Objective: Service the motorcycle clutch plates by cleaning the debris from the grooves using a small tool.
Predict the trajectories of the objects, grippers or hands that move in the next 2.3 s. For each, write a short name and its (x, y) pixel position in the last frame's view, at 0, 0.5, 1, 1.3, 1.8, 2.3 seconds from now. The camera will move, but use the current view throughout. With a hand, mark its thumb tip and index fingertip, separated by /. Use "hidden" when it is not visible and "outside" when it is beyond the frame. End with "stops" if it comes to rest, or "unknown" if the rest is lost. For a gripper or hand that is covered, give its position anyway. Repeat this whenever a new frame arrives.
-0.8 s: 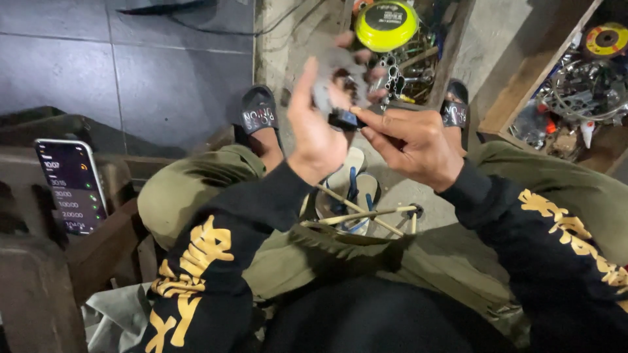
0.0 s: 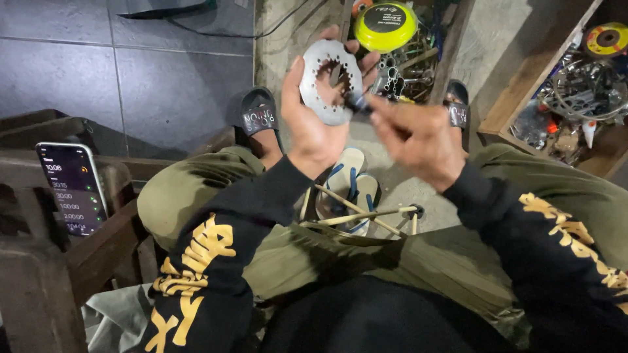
toothed metal clutch plate: (331, 81) (332, 91) (323, 106) (324, 106) (324, 106) (333, 107)
small blue-handled brush: (369, 109) (375, 105) (367, 118) (366, 124) (366, 126) (371, 133)
left hand: (301, 61)/(338, 33) (309, 75)/(330, 47) (310, 86)/(316, 71) (313, 90)/(315, 76) (310, 93)/(316, 79) (323, 83)/(341, 66)
right hand: (376, 118)/(370, 105) (376, 111)/(373, 94) (372, 126)/(367, 109) (367, 134)/(360, 115) (373, 134)/(365, 118) (369, 140)/(358, 133)

